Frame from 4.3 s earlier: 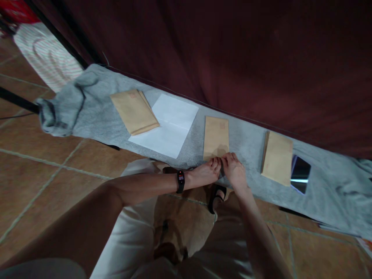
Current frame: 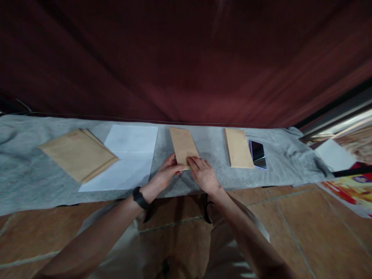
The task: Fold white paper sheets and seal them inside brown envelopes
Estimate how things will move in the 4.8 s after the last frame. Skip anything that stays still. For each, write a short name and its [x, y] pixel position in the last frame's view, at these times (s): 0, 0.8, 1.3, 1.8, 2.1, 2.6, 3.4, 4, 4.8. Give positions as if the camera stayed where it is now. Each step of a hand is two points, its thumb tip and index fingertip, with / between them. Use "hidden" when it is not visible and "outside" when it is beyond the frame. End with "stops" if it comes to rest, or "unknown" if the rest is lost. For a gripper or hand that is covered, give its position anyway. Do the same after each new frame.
brown envelope: [185, 149] [192, 142] [182, 149] [181, 151] [181, 152] [187, 145] [183, 160] [181, 158] [192, 134]
left hand: [187, 166]/[185, 157] [179, 150]/[174, 147] [170, 148]/[166, 145] [169, 146]/[165, 142] [172, 148]/[170, 142] [174, 147]/[170, 139] [190, 155]/[191, 144] [202, 179]/[202, 162] [195, 157]/[192, 141]
right hand: [191, 170]/[187, 160] [207, 155]/[205, 156] [201, 160]/[203, 160] [198, 166]/[198, 164] [197, 168]/[197, 167] [197, 161]/[201, 162] [195, 174]/[198, 172] [198, 171]/[199, 172] [199, 164]/[196, 155]

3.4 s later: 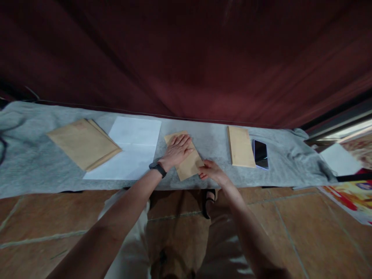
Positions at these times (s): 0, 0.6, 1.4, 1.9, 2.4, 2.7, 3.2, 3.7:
brown envelope: [185, 155] [183, 153] [195, 128] [183, 141] [184, 149] [184, 154] stops
left hand: [192, 150]/[194, 139] [202, 175]/[204, 158] [197, 152]/[195, 136] [186, 149]/[192, 150] [200, 166]/[203, 160] [191, 147]/[192, 137] [193, 154]/[195, 145] [197, 171]/[199, 157]
right hand: [196, 169]/[199, 167] [199, 167]/[200, 167] [201, 158]/[199, 150] [194, 157]/[196, 154] [197, 167]/[196, 165] [197, 171]/[196, 168] [197, 171]/[197, 169] [197, 170]/[198, 166]

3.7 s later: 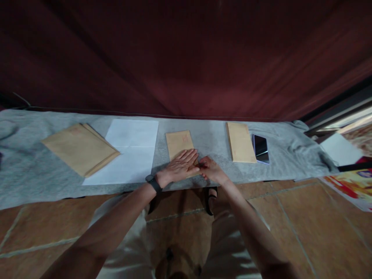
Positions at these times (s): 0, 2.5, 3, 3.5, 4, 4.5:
brown envelope: [183, 154] [195, 131] [189, 128] [187, 128] [192, 126] [192, 132]
left hand: [197, 170]/[198, 156] [196, 155]/[192, 152] [195, 150]/[192, 147] [201, 149]/[199, 142] [203, 150]/[199, 148] [195, 153]/[193, 149]

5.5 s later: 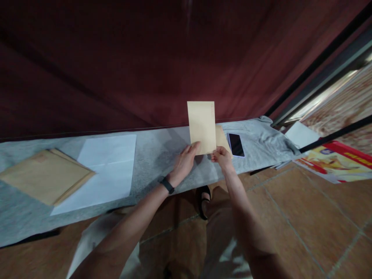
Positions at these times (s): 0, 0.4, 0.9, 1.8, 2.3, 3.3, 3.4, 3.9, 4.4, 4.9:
brown envelope: [202, 128] [221, 134] [218, 141] stops
white paper sheet: [103, 169] [103, 169] [103, 169] [103, 169] [103, 169] [103, 169] [103, 170] [118, 168] [172, 155] [173, 153]
left hand: [193, 154]/[200, 143] [213, 153]/[217, 144] [211, 158]/[215, 152] [215, 159]/[216, 154] [194, 161]/[195, 154] [126, 197]/[121, 177] [126, 202]/[122, 180] [138, 185]/[143, 176] [187, 177]/[185, 164] [179, 168]/[179, 158]
right hand: [213, 151]/[215, 150] [234, 151]/[233, 150] [233, 156]/[230, 153] [233, 155]/[231, 152] [229, 149]/[226, 146] [172, 164]/[168, 163] [169, 165]/[166, 164] [166, 161]/[163, 163] [189, 151]/[187, 150] [189, 150]/[191, 140]

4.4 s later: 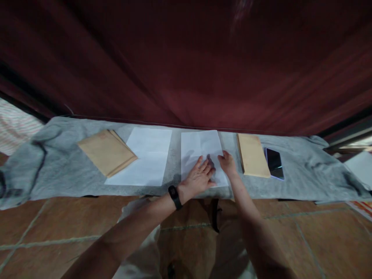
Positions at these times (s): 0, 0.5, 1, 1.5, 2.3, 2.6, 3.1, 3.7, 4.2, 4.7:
left hand: [216, 184]/[214, 170] [208, 172]/[209, 162] [207, 174]/[209, 164] [207, 174]/[209, 164] [190, 154]/[188, 145] [186, 154]/[185, 142] [185, 157]/[187, 147] [201, 155]/[202, 147] [199, 153]/[197, 143] [189, 148]/[185, 139]
right hand: [220, 157]/[217, 155] [220, 156]/[223, 146] [221, 157]/[224, 147] [208, 160]/[209, 151] [207, 160]/[209, 151] [205, 159]/[209, 150] [198, 160]/[199, 151] [199, 161]/[198, 151] [202, 153]/[203, 144] [214, 149]/[217, 142]

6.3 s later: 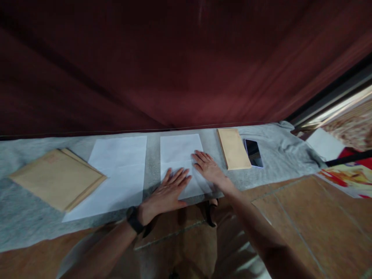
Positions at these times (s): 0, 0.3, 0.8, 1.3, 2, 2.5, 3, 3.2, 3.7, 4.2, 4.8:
white paper sheet: [184, 164] [183, 164] [183, 163] [184, 161] [185, 167] [183, 159] [183, 155] [182, 154] stops
left hand: [186, 202]/[191, 179] [180, 199]/[190, 183] [180, 198]/[192, 184] [173, 182]/[178, 182] [164, 193]/[174, 185] [164, 167]/[161, 172] [163, 157]/[161, 163] [162, 156]/[161, 161] stops
right hand: [195, 166]/[192, 156] [197, 166]/[193, 157] [199, 166]/[194, 157] [207, 163]/[197, 159] [207, 178]/[200, 176] [205, 164]/[206, 169] [203, 158]/[207, 164] [203, 156]/[205, 162] [202, 154]/[203, 157] [202, 152]/[203, 154] [201, 150]/[204, 151]

